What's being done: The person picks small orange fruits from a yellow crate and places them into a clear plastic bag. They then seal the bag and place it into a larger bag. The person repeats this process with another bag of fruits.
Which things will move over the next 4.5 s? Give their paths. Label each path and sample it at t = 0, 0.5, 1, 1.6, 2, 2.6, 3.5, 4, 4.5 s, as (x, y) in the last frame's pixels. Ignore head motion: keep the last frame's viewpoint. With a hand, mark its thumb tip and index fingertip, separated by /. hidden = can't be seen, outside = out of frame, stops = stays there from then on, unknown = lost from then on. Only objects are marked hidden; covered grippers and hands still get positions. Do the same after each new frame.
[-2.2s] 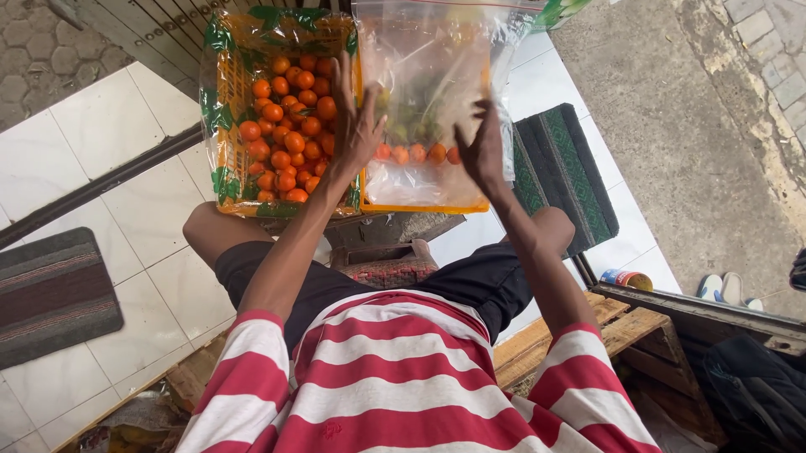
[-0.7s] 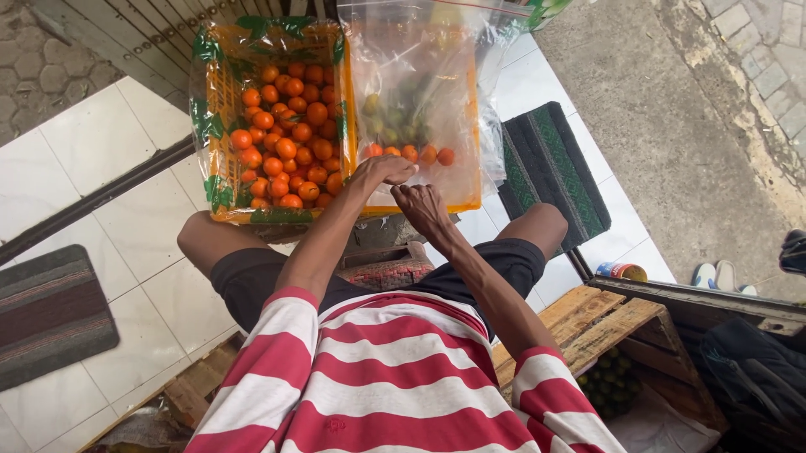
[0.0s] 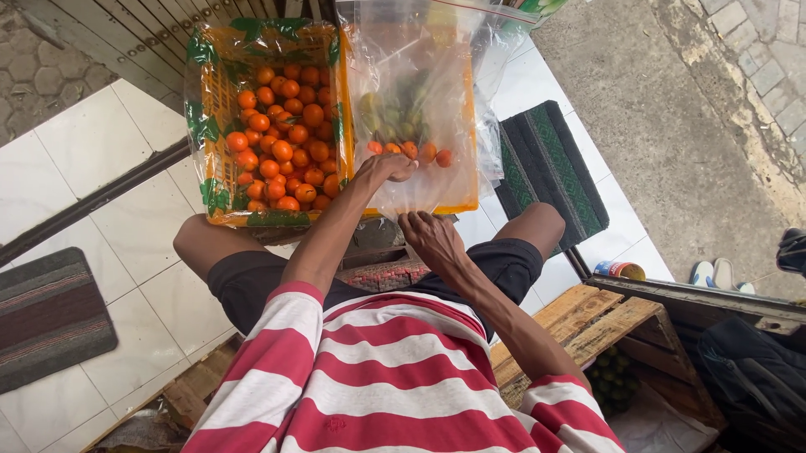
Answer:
clear plastic zip bag: (413, 128) (422, 168) (485, 208) (418, 155) (405, 138) (399, 141) (415, 174) (437, 166) (426, 152)
left hand: (418, 162)/(410, 165) (416, 168)/(405, 168) (396, 151)/(446, 184) (383, 196)/(393, 191) (370, 182)/(385, 176) (331, 168)/(336, 165) (317, 192)/(325, 213) (314, 147)/(328, 136) (311, 94)/(314, 107)
right hand: (414, 227)/(407, 224) (456, 271)/(443, 259) (614, 146)/(604, 136) (428, 191)/(426, 139) (427, 228)/(414, 198) (473, 208)/(466, 200) (526, 188)/(516, 187) (615, 146)/(609, 146) (555, 135)/(554, 130)

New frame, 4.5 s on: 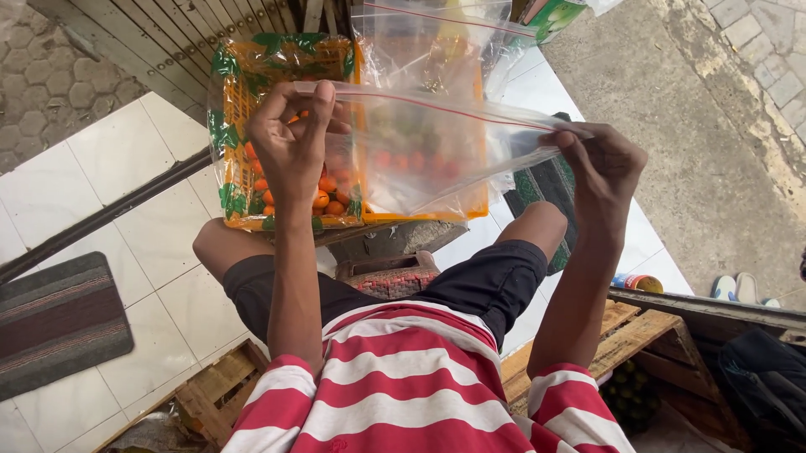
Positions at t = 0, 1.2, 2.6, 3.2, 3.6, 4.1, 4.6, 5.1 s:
clear plastic zip bag: (435, 148) (402, 193) (436, 172) (431, 172) (428, 171) (428, 176) (422, 185) (419, 184)
left hand: (329, 91)/(331, 105) (402, 160)/(400, 160) (363, 156)/(352, 162) (357, 157)/(360, 143) (359, 151)/(359, 139) (350, 157)/(354, 161) (353, 163)/(347, 187) (363, 173)/(358, 174)
right hand: (558, 133)/(557, 129) (436, 181)/(445, 149) (529, 146)/(529, 145) (514, 157)/(517, 149) (516, 161)/(506, 155) (514, 173)/(506, 178) (511, 183)/(494, 179) (504, 180)/(500, 173)

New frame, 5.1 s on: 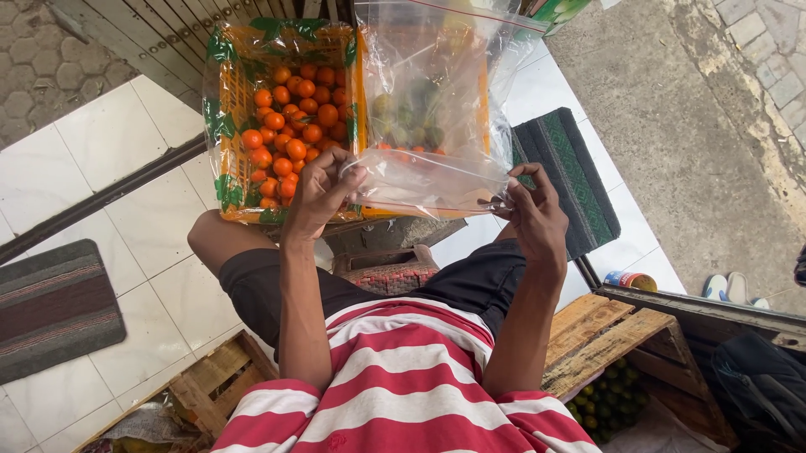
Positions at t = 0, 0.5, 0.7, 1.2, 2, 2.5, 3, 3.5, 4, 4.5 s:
clear plastic zip bag: (426, 184) (428, 194) (428, 195) (429, 176) (441, 178) (444, 174) (440, 182) (440, 183) (434, 177) (436, 173)
left hand: (368, 171)/(363, 171) (353, 175)/(352, 206) (345, 171)/(335, 203) (369, 172)/(357, 149) (389, 175)/(376, 155) (380, 168)/(374, 166) (377, 163)/(383, 175) (343, 144)/(349, 153) (344, 143)/(340, 161) (350, 150)/(342, 180)
right hand: (513, 181)/(508, 173) (520, 190)/(514, 193) (527, 194)/(520, 202) (504, 189)/(516, 170) (522, 169)/(530, 153) (536, 173)/(529, 171) (523, 172)/(520, 162) (530, 188)/(524, 187) (539, 176)/(534, 174) (562, 168)/(529, 181)

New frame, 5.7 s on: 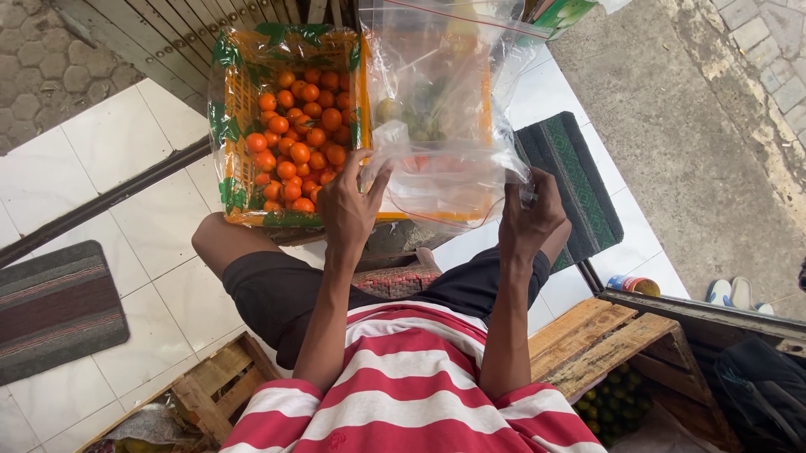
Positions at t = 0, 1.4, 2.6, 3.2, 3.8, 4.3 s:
left hand: (393, 167)/(372, 155) (344, 154)/(348, 165) (377, 212)/(350, 187) (366, 157)/(339, 144) (371, 159)/(367, 150) (363, 158)/(370, 155)
right hand: (515, 172)/(524, 174) (508, 185)/(504, 192) (487, 213)/(511, 176) (503, 171)/(515, 157) (514, 170)/(512, 154) (510, 183)/(501, 170)

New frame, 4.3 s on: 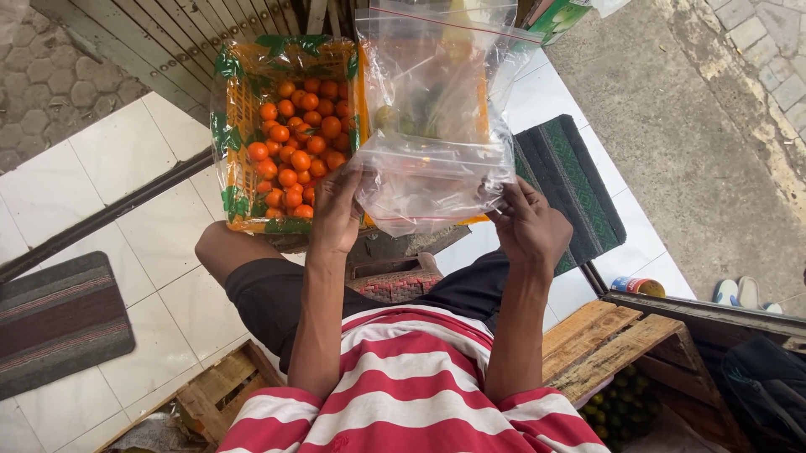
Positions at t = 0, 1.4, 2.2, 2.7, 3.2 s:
left hand: (361, 165)/(367, 161) (343, 194)/(333, 220) (362, 177)/(348, 154) (371, 170)/(359, 148) (362, 169)/(376, 173)
right hand: (506, 187)/(498, 174) (525, 223)/(525, 229) (521, 177)/(529, 164) (516, 175)/(512, 159) (510, 182)/(502, 168)

